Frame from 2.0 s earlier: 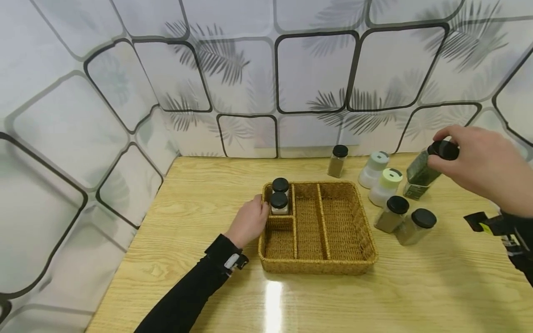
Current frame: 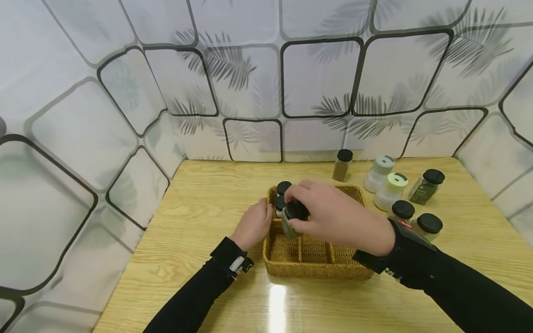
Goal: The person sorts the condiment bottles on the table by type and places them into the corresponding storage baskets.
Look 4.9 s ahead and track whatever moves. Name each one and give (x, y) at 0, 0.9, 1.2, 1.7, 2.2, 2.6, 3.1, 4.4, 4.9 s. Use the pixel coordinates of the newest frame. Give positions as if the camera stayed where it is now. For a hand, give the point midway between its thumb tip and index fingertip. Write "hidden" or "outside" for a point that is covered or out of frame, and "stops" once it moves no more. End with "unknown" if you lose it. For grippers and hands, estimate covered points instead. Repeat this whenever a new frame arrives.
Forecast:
black-lidded jar of dark green herbs: (293, 218) (282, 232) stops
right hand: (288, 214) (276, 225) (276, 226) (276, 226) (276, 226) (277, 225) (303, 202) (417, 164) (423, 168)

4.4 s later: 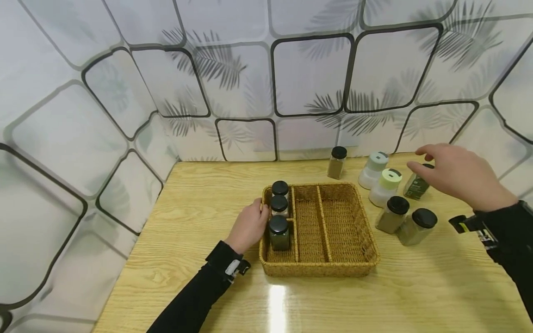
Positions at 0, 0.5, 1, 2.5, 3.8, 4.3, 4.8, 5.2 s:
black-lidded herb jar with green label: (418, 184) (418, 184) (418, 182) (424, 181) (432, 169) (421, 172) (391, 185) (363, 194)
right hand: (411, 159) (417, 164) (416, 171) (427, 168) (430, 156) (412, 158) (382, 169) (354, 183)

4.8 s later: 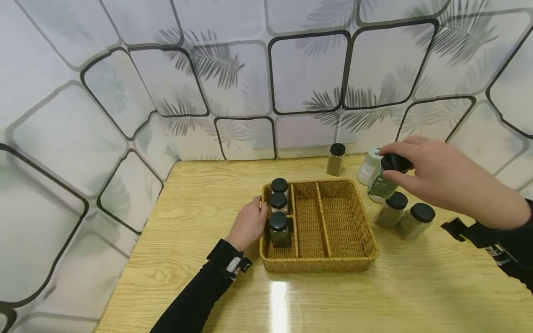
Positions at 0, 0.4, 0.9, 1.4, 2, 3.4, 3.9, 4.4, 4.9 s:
black-lidded herb jar with green label: (387, 179) (361, 188) (331, 201) (303, 221) (285, 236) (275, 246) stops
right hand: (380, 164) (352, 179) (321, 193) (293, 215) (277, 232) (270, 244) stops

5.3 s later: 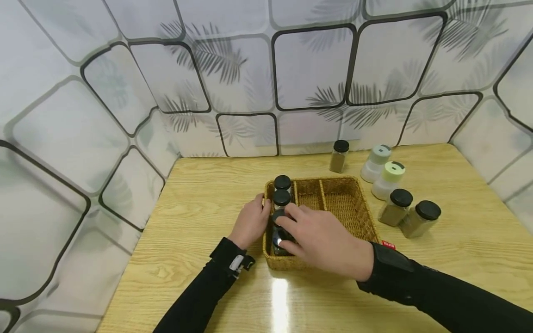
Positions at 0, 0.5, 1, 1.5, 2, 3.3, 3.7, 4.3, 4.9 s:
black-lidded jar of brown spice: (395, 207) (395, 207) (395, 207) (395, 207) (395, 207) (395, 205) (395, 205) (397, 202) (392, 190)
right hand: (279, 234) (296, 220) (329, 203) (373, 190) (394, 189) (393, 197) (393, 197) (393, 194) (388, 184)

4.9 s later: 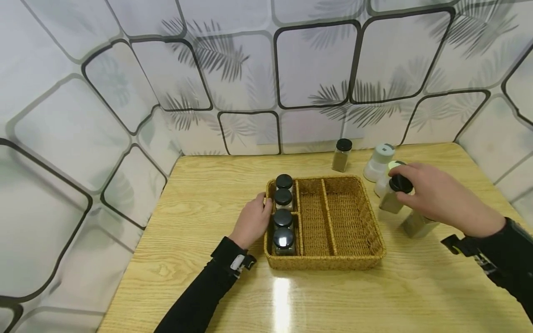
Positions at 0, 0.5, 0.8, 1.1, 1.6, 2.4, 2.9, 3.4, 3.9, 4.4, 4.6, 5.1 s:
black-lidded jar of brown spice: (396, 193) (384, 185) (367, 185) (353, 185) (323, 187) (311, 194) stops
right hand: (391, 184) (378, 175) (362, 177) (347, 179) (319, 180) (307, 186) (306, 188) (306, 187) (306, 187) (320, 181) (332, 179) (369, 180)

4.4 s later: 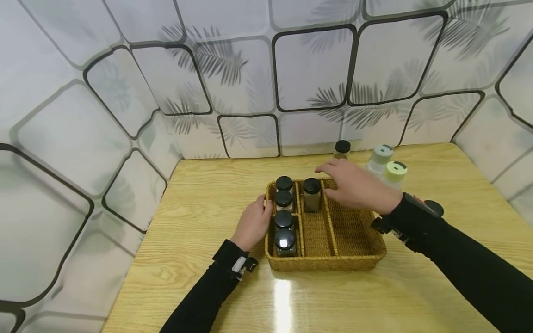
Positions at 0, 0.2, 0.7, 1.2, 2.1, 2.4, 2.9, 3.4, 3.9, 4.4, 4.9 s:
black-lidded jar of tan spice: (433, 209) (433, 209) (433, 209) (433, 209) (426, 220) (427, 221) (426, 221) (420, 215) (411, 205) (405, 196) (388, 189)
right hand: (320, 182) (332, 180) (368, 180) (397, 194) (414, 209) (415, 211) (417, 211) (413, 206) (406, 197) (397, 188) (375, 181)

